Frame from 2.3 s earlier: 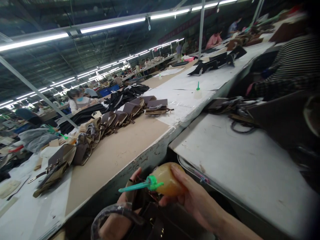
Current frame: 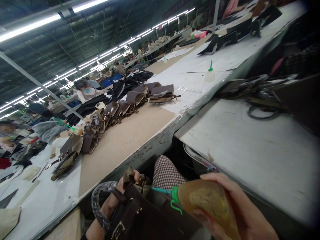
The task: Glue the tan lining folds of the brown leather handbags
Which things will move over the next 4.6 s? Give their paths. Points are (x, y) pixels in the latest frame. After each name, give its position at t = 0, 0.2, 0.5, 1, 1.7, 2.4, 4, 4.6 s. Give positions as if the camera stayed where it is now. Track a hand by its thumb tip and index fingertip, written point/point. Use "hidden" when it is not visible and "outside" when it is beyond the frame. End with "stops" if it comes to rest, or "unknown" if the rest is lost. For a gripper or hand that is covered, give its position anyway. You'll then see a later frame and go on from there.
amber glue bottle with green nozzle: (202, 203) (210, 190) (217, 177) (201, 169) (217, 189) (226, 187) (218, 196) (219, 202)
brown leather handbag with tan lining: hidden (146, 213) (154, 199) (159, 195) (161, 199) (165, 189) (163, 220) (163, 226)

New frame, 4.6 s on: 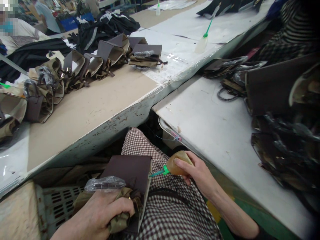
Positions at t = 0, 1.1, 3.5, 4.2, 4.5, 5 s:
amber glue bottle with green nozzle: (178, 163) (177, 188) (202, 175) (150, 164) (153, 160) (156, 181)
brown leather handbag with tan lining: (126, 188) (124, 184) (107, 164) (121, 167) (114, 167) (113, 182)
left hand: (119, 211)/(129, 216) (105, 203)/(124, 198) (91, 148)/(92, 146) (113, 145)/(116, 138) (94, 160)/(88, 121) (123, 170)/(131, 162)
right hand: (175, 159)/(177, 159) (178, 181)/(173, 183) (209, 175)/(198, 159) (152, 148)/(136, 145) (155, 144)/(140, 146) (161, 159)/(141, 166)

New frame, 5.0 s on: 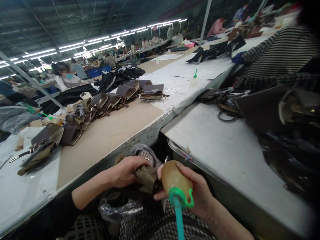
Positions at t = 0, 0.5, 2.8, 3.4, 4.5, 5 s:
amber glue bottle with green nozzle: (175, 181) (194, 174) (193, 175) (178, 156) (186, 178) (196, 171)
brown leather handbag with tan lining: (142, 187) (128, 203) (132, 198) (140, 181) (142, 187) (145, 182)
left hand: (147, 180)/(152, 174) (121, 176)/(129, 167) (130, 169)/(134, 165) (146, 158)/(148, 157) (147, 163)/(150, 161) (140, 177)/(140, 179)
right hand: (177, 166)/(163, 171) (197, 172)/(189, 160) (190, 173)/(194, 160) (174, 159)/(178, 147) (181, 179)/(181, 169) (194, 167)/(196, 165)

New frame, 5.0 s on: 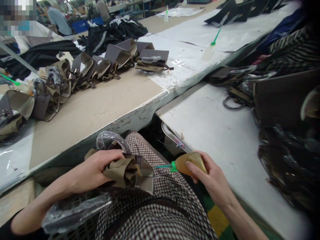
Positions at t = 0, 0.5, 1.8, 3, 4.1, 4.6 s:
amber glue bottle with green nozzle: (189, 164) (178, 176) (179, 187) (185, 215) (190, 217) (186, 201)
brown leather handbag with tan lining: (125, 177) (123, 201) (119, 216) (123, 211) (125, 204) (127, 205)
left hand: (119, 170)/(119, 173) (107, 220)/(121, 209) outside (109, 234)/(112, 234) (113, 222)/(101, 237) (116, 233)/(112, 238)
right hand: (188, 161)/(189, 156) (173, 175)/(177, 163) (175, 183)/(177, 176) (183, 205)/(176, 207) (189, 208)/(179, 207) (180, 192)/(180, 193)

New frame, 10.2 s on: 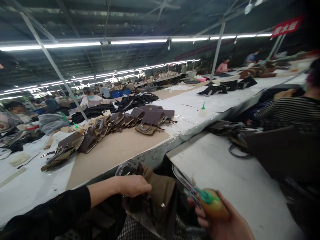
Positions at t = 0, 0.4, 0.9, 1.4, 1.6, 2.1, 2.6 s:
amber glue bottle with green nozzle: hidden (179, 155) (179, 174) (184, 208) (178, 203) (192, 193) (194, 200)
brown leather handbag with tan lining: (155, 200) (147, 205) (146, 213) (147, 208) (147, 208) (146, 213) (135, 203)
left hand: (143, 194)/(146, 198) (146, 168)/(145, 167) (139, 205)/(145, 200) (152, 199)/(152, 195) (158, 221)/(156, 197) (148, 196)/(146, 195) (132, 171)/(130, 173)

